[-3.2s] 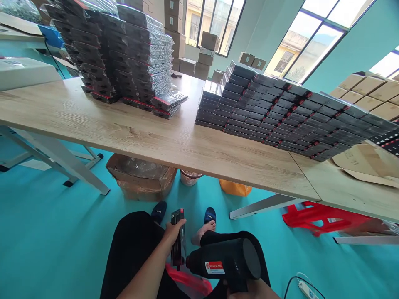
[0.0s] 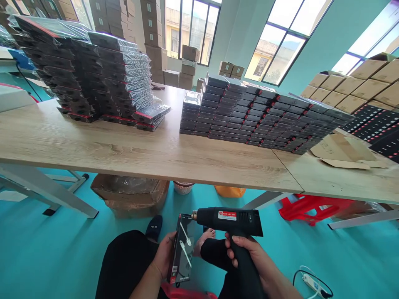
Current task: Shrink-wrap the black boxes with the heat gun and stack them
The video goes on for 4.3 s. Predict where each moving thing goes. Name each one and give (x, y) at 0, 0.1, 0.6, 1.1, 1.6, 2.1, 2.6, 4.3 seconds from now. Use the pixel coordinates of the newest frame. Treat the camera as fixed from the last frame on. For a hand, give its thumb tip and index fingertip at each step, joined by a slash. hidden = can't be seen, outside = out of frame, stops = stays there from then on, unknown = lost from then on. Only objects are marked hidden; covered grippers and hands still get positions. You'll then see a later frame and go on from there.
black shrink-wrapped cable box: (182, 248) (182, 248) (182, 247) (182, 247) (181, 240) (178, 238) (168, 230) (168, 235)
black heat gun: (232, 224) (227, 223) (211, 240) (218, 214) (224, 242) (217, 265) (229, 243) (235, 245)
right hand: (232, 236)/(226, 237) (228, 241)/(222, 241) (217, 263)/(218, 267) (218, 235)/(216, 238) (229, 273)/(225, 267) (227, 293)/(224, 287) (221, 270)/(216, 268) (236, 264)/(229, 261)

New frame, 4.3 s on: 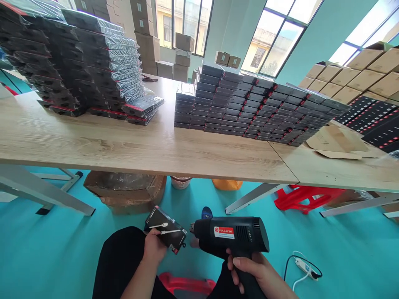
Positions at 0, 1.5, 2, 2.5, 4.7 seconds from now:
black shrink-wrapped cable box: (166, 229) (179, 244) (169, 239) (174, 242) (165, 227)
black heat gun: (232, 237) (219, 212) (222, 250) (237, 229) (213, 241)
left hand: (163, 231)/(163, 223) (177, 234)/(176, 232) (166, 218)/(174, 224) (174, 223)/(186, 222) (160, 220)/(166, 218)
right hand: (233, 255)/(226, 252) (218, 233)/(216, 239) (229, 280)/(225, 275) (239, 242)/(231, 242) (213, 264)/(211, 265)

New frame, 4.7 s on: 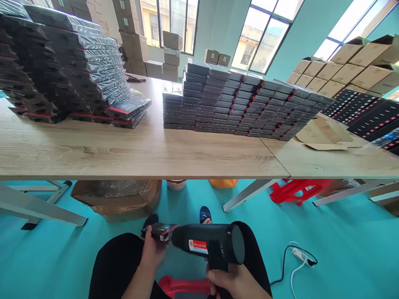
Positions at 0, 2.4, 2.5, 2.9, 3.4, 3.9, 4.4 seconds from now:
black shrink-wrapped cable box: (162, 233) (173, 225) (176, 226) (177, 228) (172, 233) (181, 231) (170, 228)
black heat gun: (209, 243) (221, 246) (228, 232) (232, 222) (210, 232) (224, 225) (211, 223)
left hand: (156, 226)/(163, 223) (170, 233)/(171, 224) (170, 233)/(171, 224) (171, 237)/(173, 227) (170, 238)/(174, 227) (170, 236)/(173, 226) (170, 234)/(172, 225)
right hand: (210, 268)/(208, 269) (228, 274)/(225, 271) (229, 251)/(225, 250) (234, 239)/(230, 239) (214, 258)/(211, 254) (218, 249)/(216, 247) (214, 250)/(210, 243)

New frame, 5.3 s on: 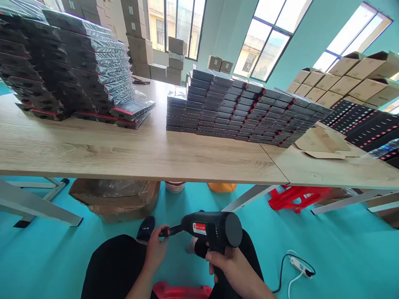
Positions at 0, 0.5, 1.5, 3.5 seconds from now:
black shrink-wrapped cable box: (172, 230) (167, 240) (164, 246) (168, 252)
black heat gun: (211, 228) (211, 219) (212, 217) (208, 215)
left hand: (167, 236)/(168, 227) (163, 239)/(165, 233) (164, 229)/(169, 225) (164, 242)/(162, 238)
right hand: (206, 255)/(203, 249) (213, 244)/(211, 246) (212, 238)/(209, 238) (208, 238)/(207, 237)

